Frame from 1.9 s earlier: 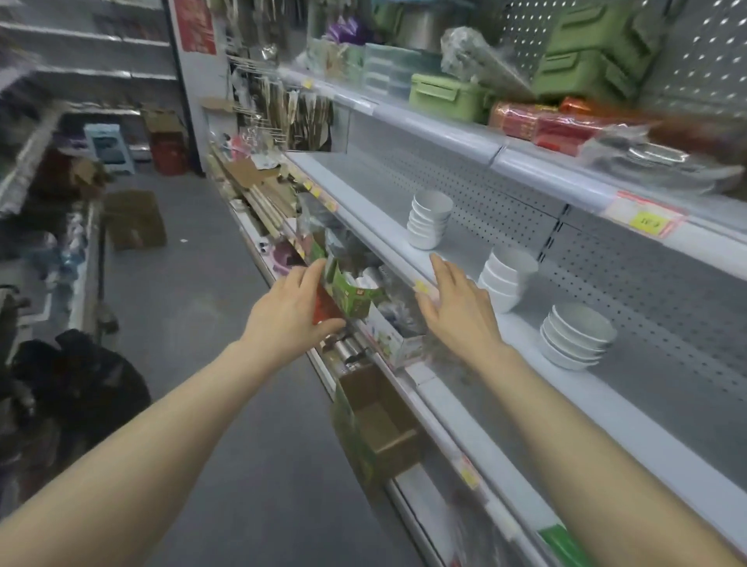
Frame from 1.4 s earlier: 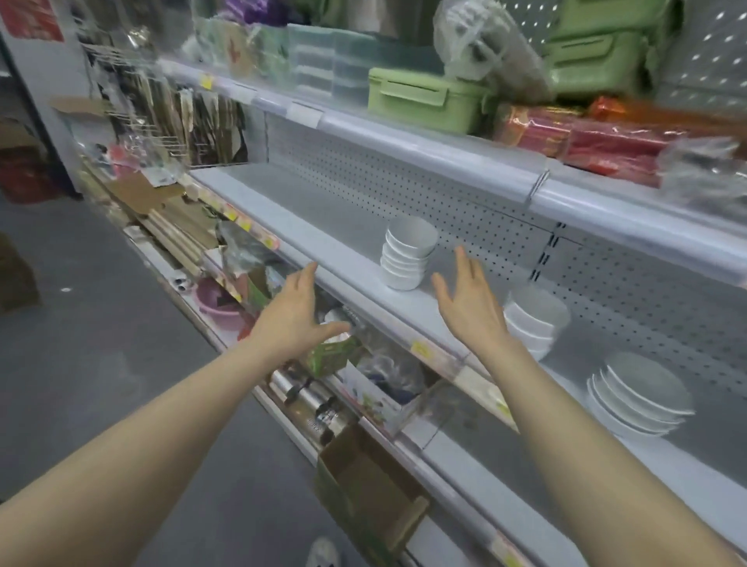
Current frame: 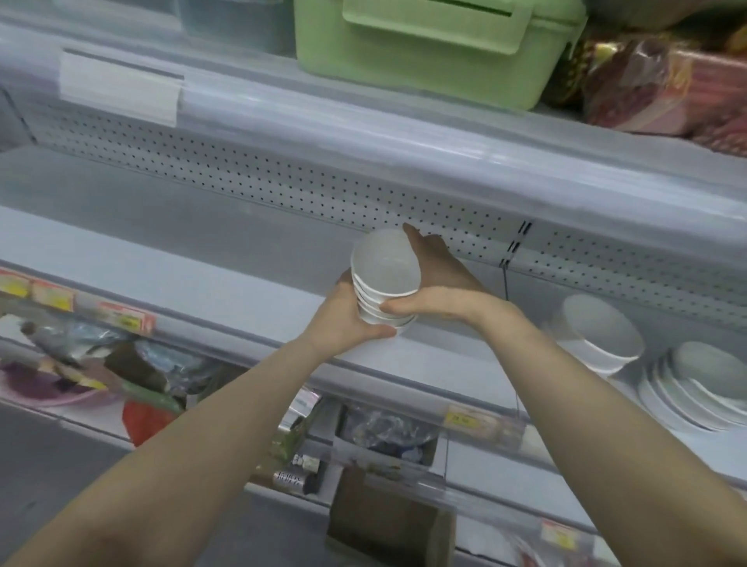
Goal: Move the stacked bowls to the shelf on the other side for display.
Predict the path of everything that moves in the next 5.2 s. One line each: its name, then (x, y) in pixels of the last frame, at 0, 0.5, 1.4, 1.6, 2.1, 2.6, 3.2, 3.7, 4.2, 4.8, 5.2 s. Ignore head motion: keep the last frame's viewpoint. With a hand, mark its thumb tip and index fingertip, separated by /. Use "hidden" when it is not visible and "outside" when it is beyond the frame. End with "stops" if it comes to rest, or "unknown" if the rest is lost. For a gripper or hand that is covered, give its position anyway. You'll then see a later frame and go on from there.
tall stack of five white bowls: (385, 278) (393, 277) (485, 382) (576, 466) outside hidden hidden hidden hidden outside outside
left hand: (393, 334)/(374, 272) (398, 336)/(370, 273) (496, 475)/(500, 374) outside/(606, 490) outside unknown
right hand: (384, 306)/(403, 222) (434, 245)/(416, 257) (563, 360)/(523, 361) (687, 460)/(631, 435) outside unknown

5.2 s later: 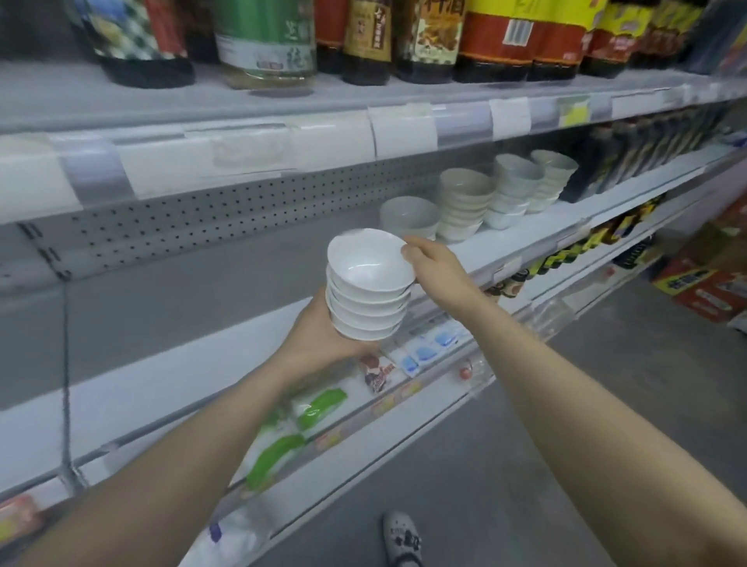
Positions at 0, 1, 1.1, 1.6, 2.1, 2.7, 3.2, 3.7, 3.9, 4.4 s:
tall stack of five white bowls: (369, 284) (357, 237) (355, 236) (357, 236) (351, 243) stops
left hand: (390, 338)/(370, 269) (376, 277)/(346, 275) (379, 275)/(345, 255) (367, 280)/(339, 249) (302, 296)/(280, 263) outside unknown
right hand: (409, 249)/(392, 259) (381, 203)/(394, 207) (379, 203)/(390, 212) (379, 198)/(379, 212) (353, 231)/(337, 215) outside unknown

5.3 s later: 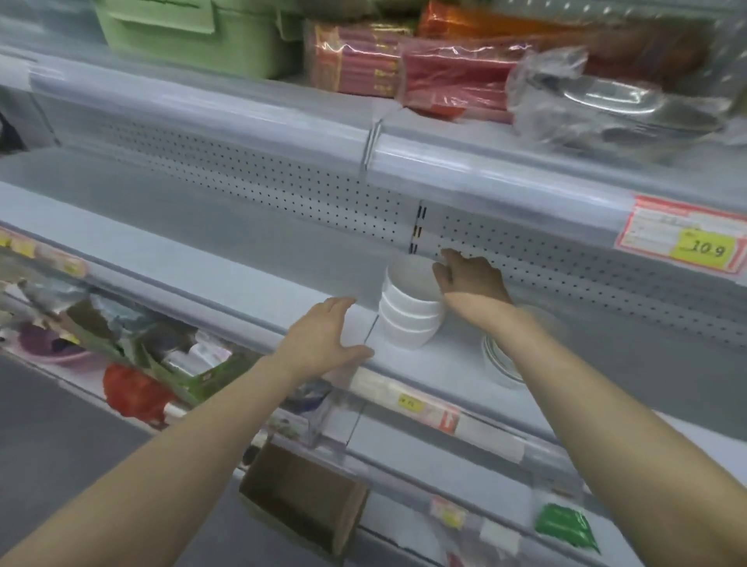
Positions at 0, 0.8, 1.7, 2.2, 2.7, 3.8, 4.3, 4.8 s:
stack of three deep white bowls: (412, 300) (417, 298) (437, 357) outside hidden hidden hidden outside
left hand: (373, 349)/(352, 295) (404, 345)/(402, 292) (408, 429)/(436, 337) outside unknown
right hand: (439, 263)/(445, 261) (461, 278)/(457, 291) (515, 355)/(501, 380) outside unknown

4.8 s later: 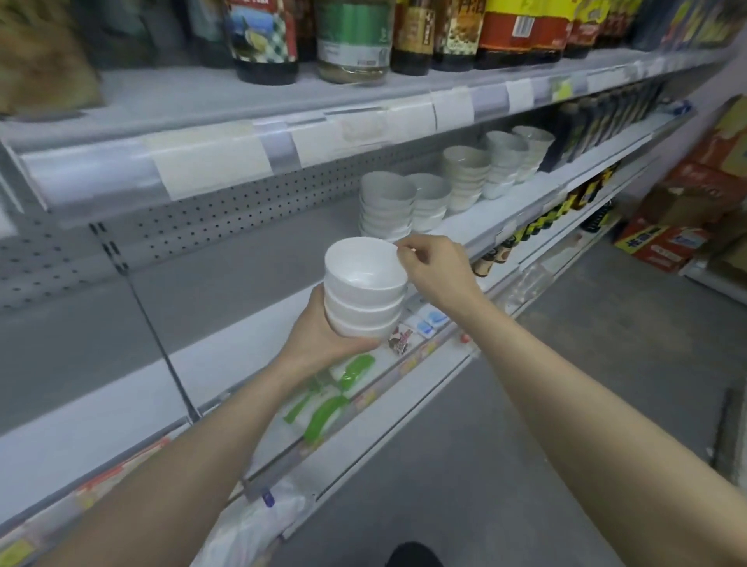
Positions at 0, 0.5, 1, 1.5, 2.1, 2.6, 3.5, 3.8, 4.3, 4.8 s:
stack of three deep white bowls: (364, 288) (340, 254) (333, 240) stops
left hand: (383, 343)/(353, 281) (360, 295)/(343, 270) (354, 273)/(321, 237) (338, 275)/(301, 241) (312, 312)/(306, 260) (142, 529)/(116, 443) unknown
right hand: (406, 250)/(390, 256) (371, 218)/(372, 227) (359, 204)/(350, 205) (374, 211)/(359, 204) (379, 285)/(371, 254) (276, 468)/(258, 397) unknown

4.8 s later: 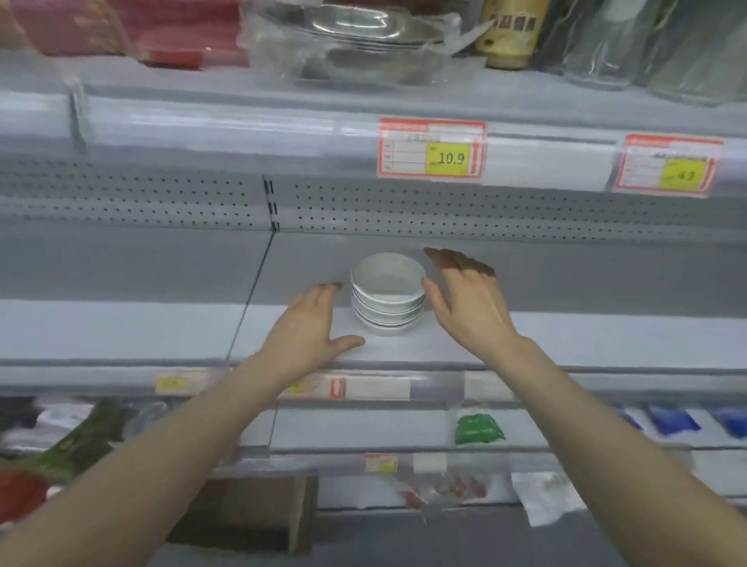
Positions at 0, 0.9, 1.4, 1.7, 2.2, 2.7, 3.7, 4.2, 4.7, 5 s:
stack of shallow white bowls: (388, 292) (389, 289) (387, 299) (401, 315) (553, 456) outside outside outside outside outside
left hand: (362, 337)/(337, 283) (378, 334)/(393, 299) (373, 347)/(385, 294) (384, 375)/(403, 318) (522, 559)/(566, 471) outside outside outside outside outside
right hand: (430, 281)/(433, 254) (424, 280)/(432, 265) (430, 295)/(434, 278) (451, 314)/(449, 293) (670, 503)/(632, 481) outside outside outside outside outside

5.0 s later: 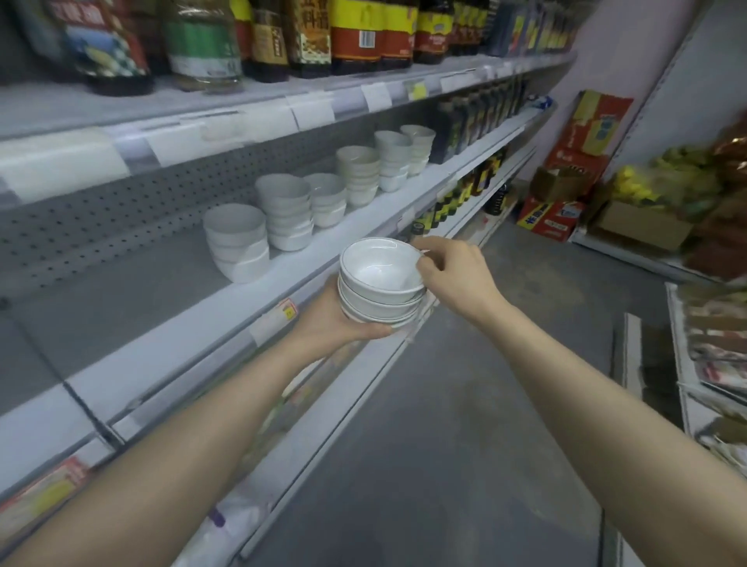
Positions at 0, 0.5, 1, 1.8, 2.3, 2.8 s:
stack of shallow white bowls: (382, 282) (309, 263) (206, 285) (176, 282) stops
left hand: (391, 331)/(388, 281) (343, 297)/(313, 252) (248, 308)/(202, 274) (206, 310)/(158, 287) (195, 308)/(166, 277) (197, 302)/(168, 283)
right hand: (428, 261)/(406, 254) (337, 236)/(318, 232) (227, 245)/(210, 250) (187, 246)/(182, 249) (179, 239)/(177, 245) (182, 234)/(177, 240)

